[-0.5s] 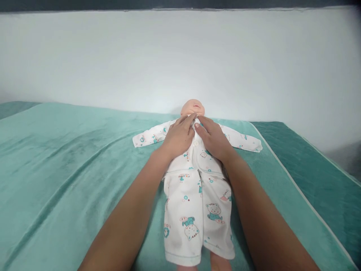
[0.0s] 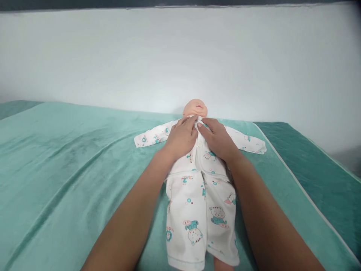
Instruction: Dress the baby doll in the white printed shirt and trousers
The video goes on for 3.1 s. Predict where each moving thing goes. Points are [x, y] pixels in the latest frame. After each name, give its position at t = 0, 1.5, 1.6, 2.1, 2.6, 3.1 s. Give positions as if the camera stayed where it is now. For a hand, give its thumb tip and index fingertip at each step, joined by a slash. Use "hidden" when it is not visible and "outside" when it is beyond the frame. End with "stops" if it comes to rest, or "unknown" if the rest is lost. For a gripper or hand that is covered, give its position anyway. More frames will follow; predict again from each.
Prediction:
left hand: [194, 128]/[199, 118] [177, 132]/[178, 124] [169, 139]/[170, 129] [144, 154]/[137, 142] [142, 142]/[141, 132] [129, 139]/[134, 129]

